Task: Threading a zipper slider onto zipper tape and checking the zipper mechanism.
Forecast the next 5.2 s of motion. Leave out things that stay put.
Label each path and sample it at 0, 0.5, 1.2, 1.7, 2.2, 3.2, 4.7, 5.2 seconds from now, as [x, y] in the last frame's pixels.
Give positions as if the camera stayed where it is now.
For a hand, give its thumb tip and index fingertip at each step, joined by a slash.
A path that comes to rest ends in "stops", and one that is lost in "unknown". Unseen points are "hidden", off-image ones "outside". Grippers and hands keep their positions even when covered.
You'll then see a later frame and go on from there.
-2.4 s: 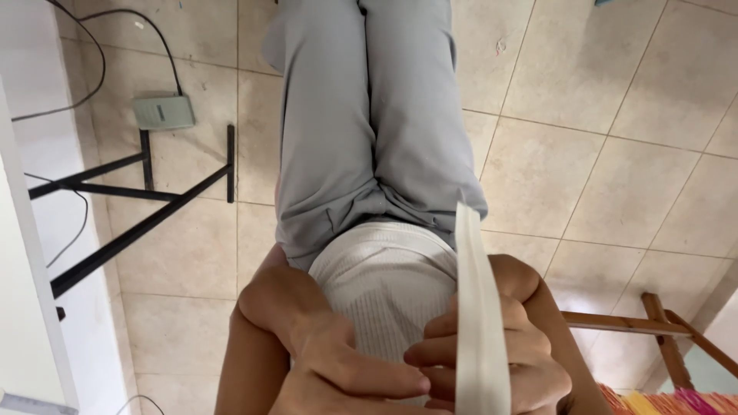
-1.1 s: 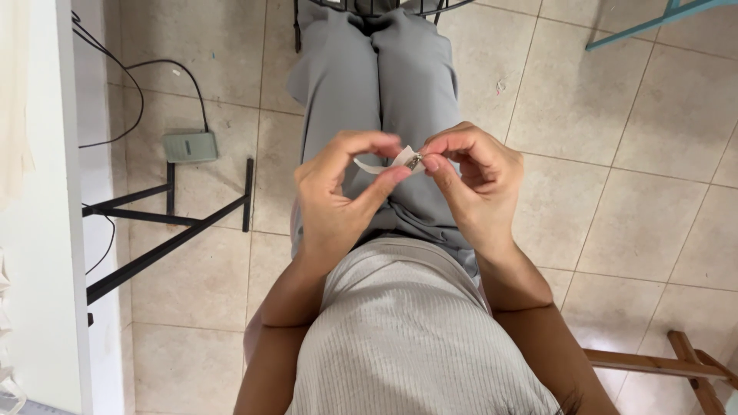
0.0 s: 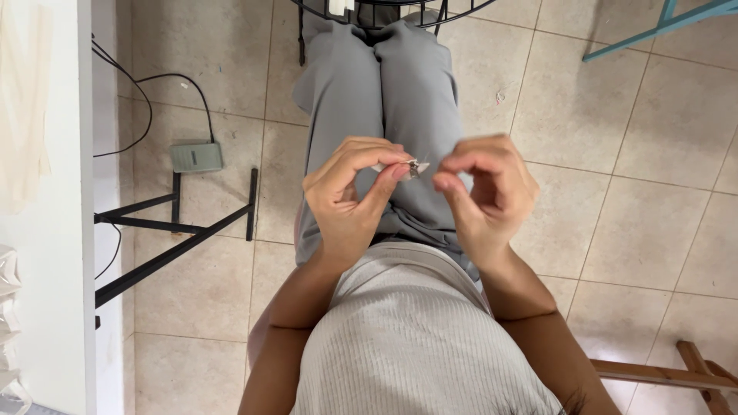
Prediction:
white zipper tape: [415, 167] [422, 148] [414, 108] [413, 107] [440, 111] [448, 111] [512, 299] [427, 113]
small metal zipper slider: [413, 168] [414, 155] [412, 117] hidden hidden hidden hidden hidden
left hand: [406, 162]/[400, 154] [412, 163]/[405, 156] [408, 116]/[412, 112] [404, 121]/[400, 119] [400, 111]/[400, 104] [410, 129]/[407, 124] [464, 329]/[461, 343] [420, 125]/[425, 122]
right hand: [425, 173]/[441, 159] [426, 158]/[433, 150] [419, 112]/[421, 115] [410, 114]/[412, 118] [410, 116]/[414, 118] [424, 139]/[426, 135] [487, 315]/[491, 312] [430, 119]/[432, 119]

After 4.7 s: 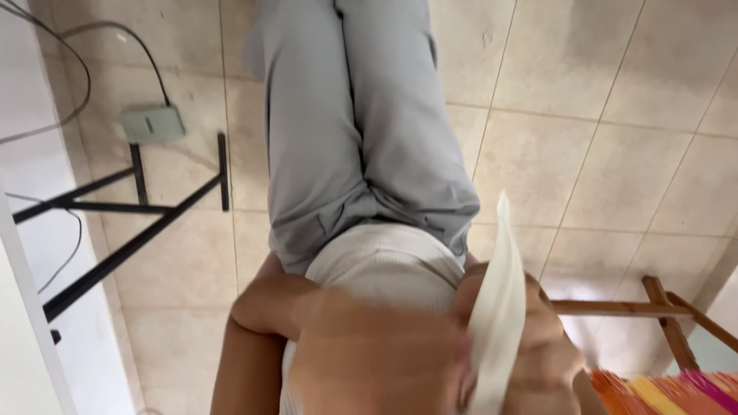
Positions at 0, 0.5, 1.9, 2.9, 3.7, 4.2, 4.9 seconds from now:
white zipper tape: [498, 311] [403, 77] [426, 62] [416, 97] [417, 130] [415, 130] [408, 128]
left hand: [440, 364]/[438, 378] [396, 92]/[401, 88] [382, 65]/[380, 65] [387, 79]/[391, 87] [394, 131]/[394, 120] [395, 131]/[398, 124] [393, 134]/[393, 112]
right hand: [470, 318]/[476, 314] [406, 86]/[408, 86] [386, 74]/[392, 78] [416, 78]/[425, 70] [411, 133]/[415, 127] stops

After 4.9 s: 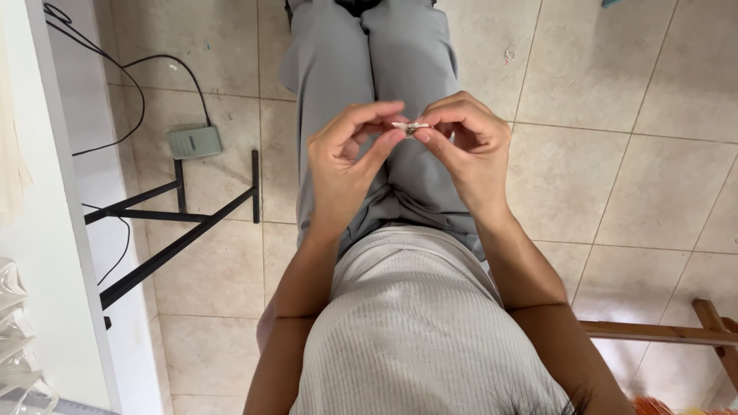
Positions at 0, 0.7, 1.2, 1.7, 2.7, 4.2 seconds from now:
white zipper tape: [415, 126] [423, 132] [405, 121] [399, 119] [409, 104] [427, 135]
small metal zipper slider: [411, 128] [418, 135] [425, 139] [421, 147] hidden [422, 143]
left hand: [401, 130]/[400, 110] [410, 137]/[405, 127] [426, 143]/[398, 131] [421, 148]/[408, 141] [418, 133]/[413, 141] [409, 136]/[408, 131]
right hand: [417, 130]/[423, 122] [418, 144]/[425, 124] [437, 125]/[437, 124] [429, 157]/[433, 136] [431, 133]/[435, 128] [413, 151]/[425, 138]

